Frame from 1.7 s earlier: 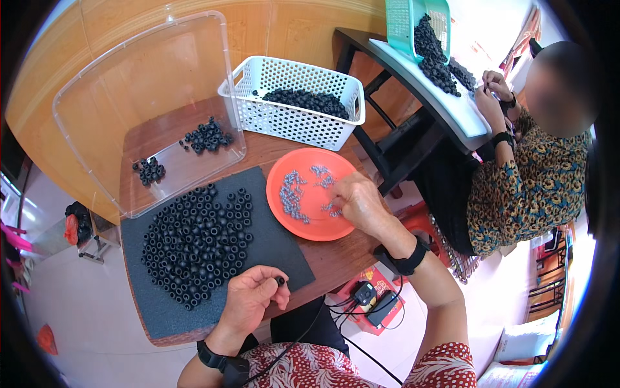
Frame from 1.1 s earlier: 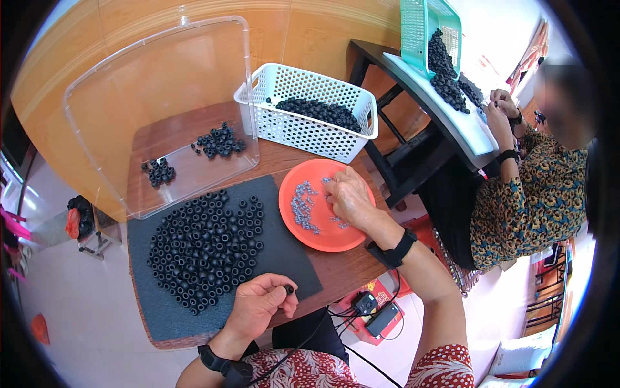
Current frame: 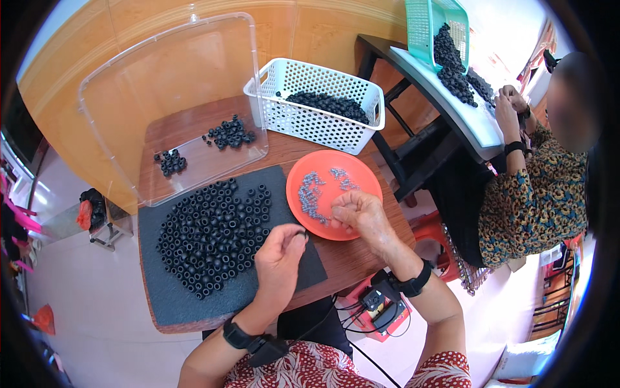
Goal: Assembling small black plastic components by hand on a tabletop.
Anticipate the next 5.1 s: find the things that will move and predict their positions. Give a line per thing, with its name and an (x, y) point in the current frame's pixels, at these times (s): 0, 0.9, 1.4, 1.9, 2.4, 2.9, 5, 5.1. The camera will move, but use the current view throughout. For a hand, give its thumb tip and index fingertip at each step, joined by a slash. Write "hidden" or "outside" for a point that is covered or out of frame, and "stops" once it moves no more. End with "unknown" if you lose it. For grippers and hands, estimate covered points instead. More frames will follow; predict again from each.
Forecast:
black plastic cap: (303, 236) (301, 246) (295, 251) (300, 268) (308, 272) (301, 270) (325, 288) (325, 289)
left hand: (301, 235)/(302, 231) (299, 250)/(303, 240) (290, 251)/(297, 244) (296, 271)/(304, 265) (304, 275)/(314, 268) (299, 275)/(305, 268) (318, 285)/(327, 281) (318, 287)/(328, 284)
right hand: (335, 208)/(334, 208) (308, 242)/(310, 233) (302, 243)/(302, 243) (260, 177)/(261, 177) (217, 146)/(214, 146) (223, 157)/(223, 158) (339, 289)/(340, 281) (336, 290)/(336, 281)

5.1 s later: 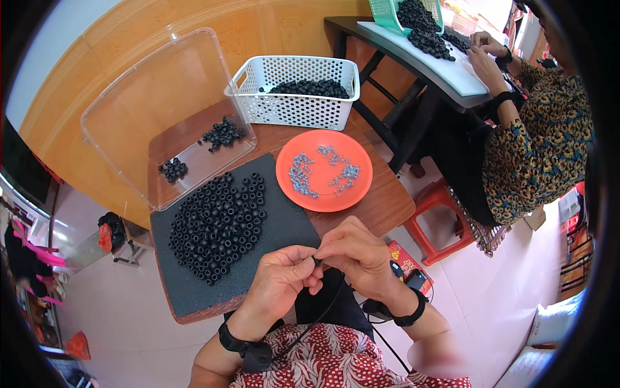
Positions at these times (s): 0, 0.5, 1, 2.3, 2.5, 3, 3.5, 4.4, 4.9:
black plastic cap: (317, 260) (310, 260) (307, 256) (302, 250) (297, 251) (295, 252) (293, 251) (288, 238) hidden
left hand: (310, 258)/(322, 255) (303, 258)/(313, 256) (300, 253)/(310, 250) (293, 252)/(305, 252) (290, 249)/(302, 249) (291, 251)/(302, 252) (293, 254)/(299, 249) (280, 243)/(294, 245) (283, 236)/(296, 235)
right hand: (328, 260)/(324, 250) (318, 259)/(317, 251) (314, 255)/(311, 246) (306, 257)/(303, 238) (300, 256)/(299, 237) (302, 254)/(298, 238) (302, 255)/(299, 241) (292, 244)/(290, 227) (317, 93)/(310, 73)

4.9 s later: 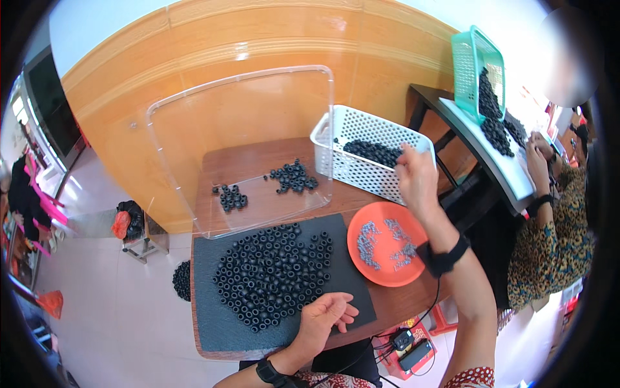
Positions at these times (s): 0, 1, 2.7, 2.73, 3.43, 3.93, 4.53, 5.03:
black plastic cap: hidden hidden (358, 323) (358, 323) (356, 318) (346, 310) (345, 314) hidden
left hand: (342, 300)/(350, 299) (349, 310)/(359, 306) (359, 329)/(358, 318) (359, 329)/(358, 318) (356, 322)/(355, 313) (347, 313)/(347, 307) (345, 317)/(346, 310) unknown
right hand: (403, 169)/(403, 148) (278, 182)/(269, 179) (364, 320)/(360, 318) (364, 320)/(360, 318) (372, 308)/(368, 310) (391, 262)/(378, 256) (405, 258)/(399, 254) (401, 263)/(396, 259)

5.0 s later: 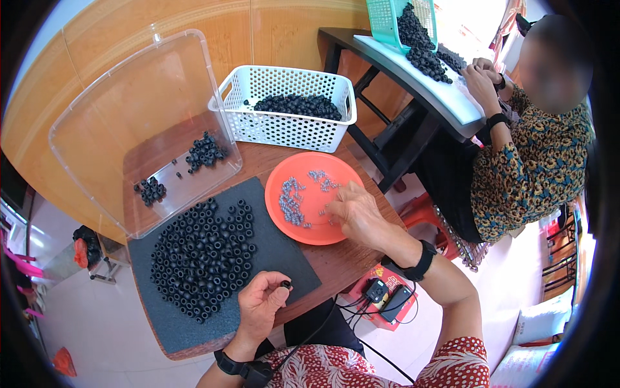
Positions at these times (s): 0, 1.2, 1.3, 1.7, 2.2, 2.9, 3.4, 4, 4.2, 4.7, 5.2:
black plastic cap: hidden (291, 281) (294, 281) (291, 283) (292, 283) (293, 284) (296, 290) (282, 285) (294, 293) (299, 295) (303, 296)
right hand: (339, 216)/(333, 212) (309, 261)/(307, 256) (304, 271)/(303, 265) (298, 283)/(298, 276) (295, 287)/(284, 275) (206, 172)/(200, 170) (196, 176)/(195, 173) (291, 262)/(283, 253) (312, 293)/(305, 284) (312, 295)/(307, 285) (313, 298)/(313, 289)

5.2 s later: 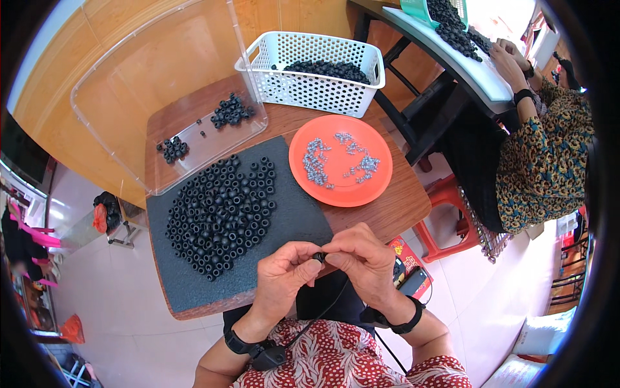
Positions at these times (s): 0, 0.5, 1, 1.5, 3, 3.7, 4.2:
left hand: (318, 262)/(319, 250) (320, 260)/(321, 251) (320, 258)/(324, 252) (315, 252)/(321, 250) (305, 235)/(320, 233) (310, 241)/(326, 236) (291, 238)/(307, 234)
right hand: (329, 260)/(329, 249) (328, 260)/(329, 250) (328, 261)/(327, 251) (318, 269)/(322, 242) (369, 72)/(366, 54) (228, 129)/(222, 128) (267, 188)/(257, 174)

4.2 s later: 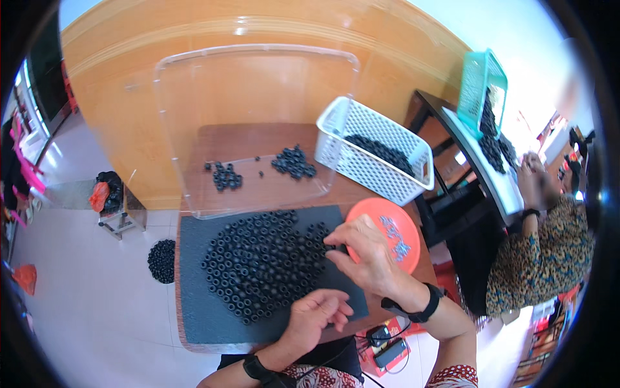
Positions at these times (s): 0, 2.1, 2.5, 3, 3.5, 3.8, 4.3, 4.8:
black plastic cap: (330, 247) hidden (344, 299) (343, 296) (345, 302) (342, 298) (346, 310) (352, 311)
tiny black plastic insert: (261, 174) (261, 174) (261, 174) (261, 174) (261, 174) (261, 174) (261, 174) (288, 211)
right hand: (333, 254)/(333, 241) (388, 257)/(384, 253) (386, 255)/(382, 249) (372, 284)/(374, 270) (356, 299)/(356, 291) (351, 294)/(349, 296) (302, 200)/(303, 198) (272, 172)/(271, 170)

